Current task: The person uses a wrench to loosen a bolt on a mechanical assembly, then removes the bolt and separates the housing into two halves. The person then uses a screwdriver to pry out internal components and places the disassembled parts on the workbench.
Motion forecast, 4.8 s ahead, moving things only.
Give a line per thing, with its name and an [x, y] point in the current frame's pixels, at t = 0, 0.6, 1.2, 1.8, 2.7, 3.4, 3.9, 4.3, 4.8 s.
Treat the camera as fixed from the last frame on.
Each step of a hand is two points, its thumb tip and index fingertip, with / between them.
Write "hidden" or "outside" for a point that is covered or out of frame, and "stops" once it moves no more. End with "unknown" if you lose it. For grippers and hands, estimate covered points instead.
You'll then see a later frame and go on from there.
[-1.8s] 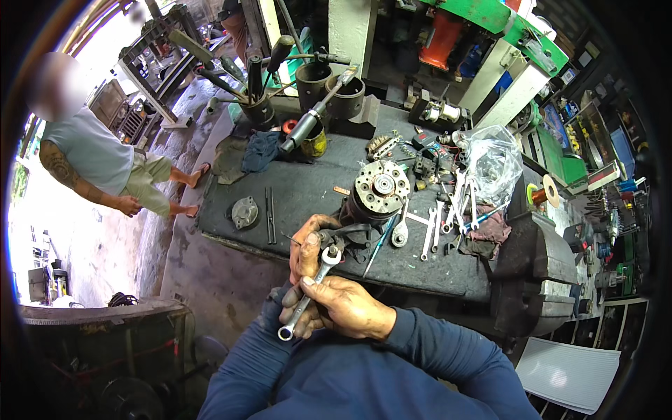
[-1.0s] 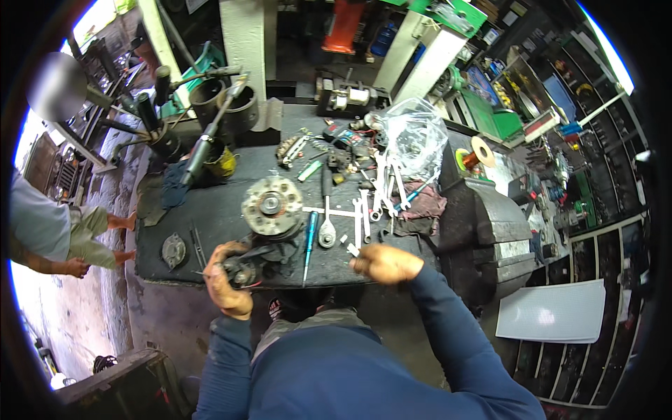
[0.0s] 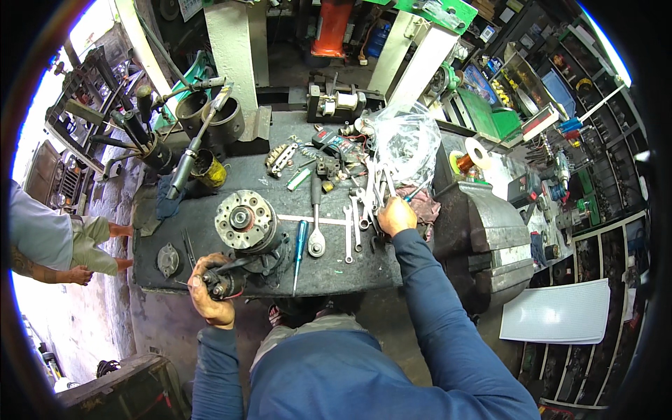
long silver combination wrench: hidden hidden hidden hidden [380, 217] [373, 235] [374, 233] [368, 243] [295, 277]
left hand: [194, 280]/[222, 262] [194, 280]/[220, 265] [196, 279]/[224, 264] [195, 280]/[222, 263] [191, 281]/[219, 262] [189, 281]/[219, 263] [197, 277]/[223, 262] [199, 277]/[226, 262] [205, 288]/[235, 261]
right hand: [382, 209]/[388, 207] [376, 210]/[376, 206] [384, 231]/[386, 228] [373, 222]/[382, 223] [376, 240]/[376, 228] [350, 267]/[361, 263] [347, 260]/[357, 258] [369, 244]/[373, 240] [334, 290]/[314, 268]

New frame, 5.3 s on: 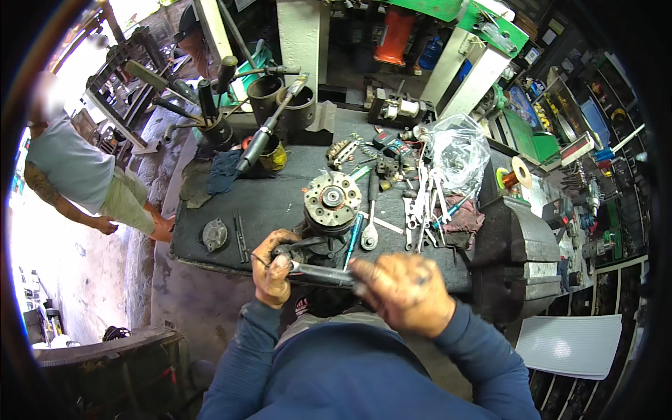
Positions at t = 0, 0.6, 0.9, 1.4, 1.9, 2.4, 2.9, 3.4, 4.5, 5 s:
long silver combination wrench: [328, 274] [345, 266] [335, 263] [332, 244] [302, 301] [324, 257] [321, 265] [320, 267] [312, 297] [321, 288]
dark starter motor with round perforated metal end: [324, 222] [326, 217] [322, 217] [323, 216] [315, 218] [310, 216] [308, 211] [308, 215] [321, 216] [320, 217]
left hand: [287, 259]/[295, 243] [286, 255]/[297, 243] [276, 244]/[292, 238] [273, 242]/[291, 234] [269, 248]/[284, 236] [262, 247]/[278, 232] [253, 245]/[273, 229] [266, 244]/[279, 231] [279, 250]/[291, 240] [276, 251]/[288, 237]
right hand: [360, 289]/[355, 263] [344, 374]/[341, 359] [335, 390]/[352, 374] [335, 263]/[346, 271] [300, 332]/[291, 304] [325, 250]/[302, 258] [316, 260]/[299, 265] [328, 252]/[307, 266] [293, 324]/[288, 292] [304, 303]/[292, 283]

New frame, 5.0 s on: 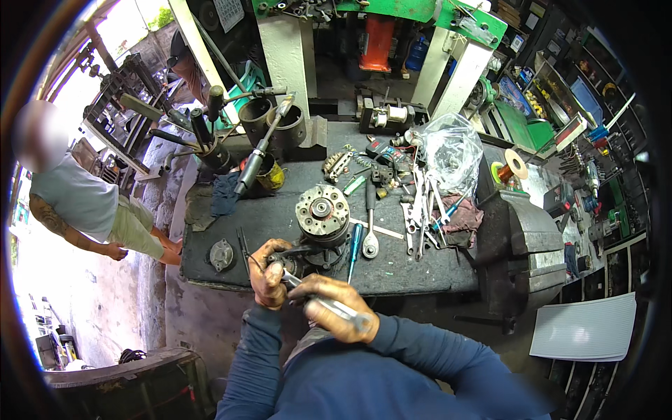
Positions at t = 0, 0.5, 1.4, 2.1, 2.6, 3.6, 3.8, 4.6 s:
long silver combination wrench: [322, 298] [323, 271] [328, 260] [326, 300] [333, 279] [328, 270] [310, 314] [330, 260]
right hand: [306, 314]/[295, 295] [319, 255]/[298, 277] [322, 245]/[304, 264] [305, 311]/[294, 289] [313, 276]/[300, 278] [323, 268]/[305, 265] [301, 325]/[292, 292] [333, 244]/[312, 261]

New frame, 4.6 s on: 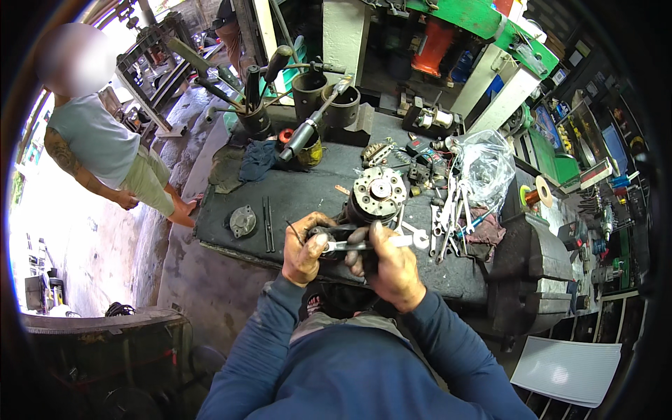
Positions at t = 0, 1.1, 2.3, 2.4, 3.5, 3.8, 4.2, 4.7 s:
long silver combination wrench: [370, 244] [360, 277] [365, 242] [363, 247] [345, 292] [371, 249] [348, 291] [351, 288]
left hand: [325, 237]/[335, 230] [316, 241]/[328, 230] [311, 242]/[324, 233] [312, 243]/[325, 233] [319, 238]/[331, 232] [318, 239]/[330, 230] [322, 238]/[333, 231] [323, 239]/[332, 230]
right hand: [377, 228]/[350, 242] [336, 281]/[334, 259] [367, 244]/[342, 245] [364, 248]/[341, 247] [323, 299]/[326, 267] [361, 251]/[344, 240] [331, 293]/[331, 266] [343, 282]/[342, 261]

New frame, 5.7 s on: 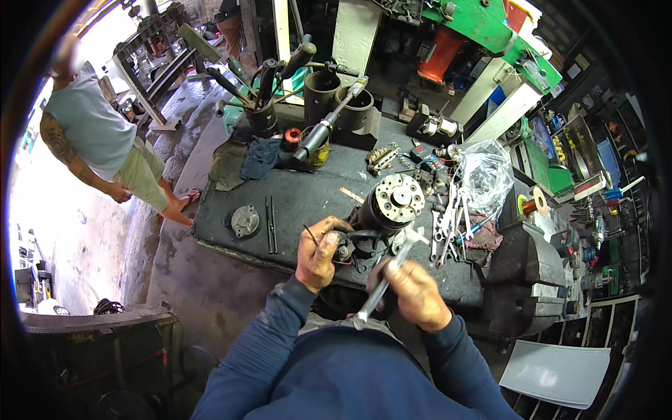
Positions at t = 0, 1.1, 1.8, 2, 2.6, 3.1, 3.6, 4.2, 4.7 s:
long silver combination wrench: [384, 281] [318, 298] [397, 237] [354, 203] [392, 264] [333, 290] hidden hidden hidden
left hand: [335, 234]/[351, 233] [350, 245]/[358, 237] [345, 236]/[357, 237] [334, 231]/[353, 230] [335, 236]/[352, 236] [324, 239]/[341, 234] [318, 237]/[339, 233] [330, 239]/[342, 236] [332, 239]/[345, 234]
right hand: [390, 261]/[369, 285] [320, 283]/[306, 307] [436, 222]/[437, 239] [346, 165]/[364, 161] [420, 292]/[424, 286] [312, 354]/[314, 345] [260, 266]/[258, 259] [307, 313]/[292, 291] [306, 303]/[296, 284]

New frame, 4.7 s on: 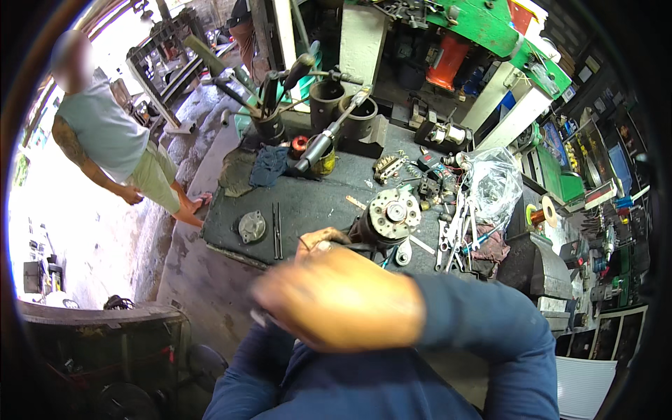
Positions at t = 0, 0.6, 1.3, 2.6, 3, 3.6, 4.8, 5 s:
small dark metal part: hidden hidden hidden [306, 279] [287, 269] [252, 248] [328, 259] [328, 260]
left hand: [331, 249]/[346, 243] [318, 251]/[343, 238] [315, 246]/[340, 241] [311, 283]/[313, 266] [292, 260]/[290, 254] [277, 242]/[270, 232] [329, 272]/[322, 258] [330, 271]/[327, 258]
right hand: [297, 311]/[288, 292] [494, 226]/[493, 220] [384, 275]/[387, 263] [339, 310]/[344, 292] [362, 297]/[368, 283] [378, 293]/[381, 282] [349, 263]/[350, 242] [348, 263]/[349, 242]

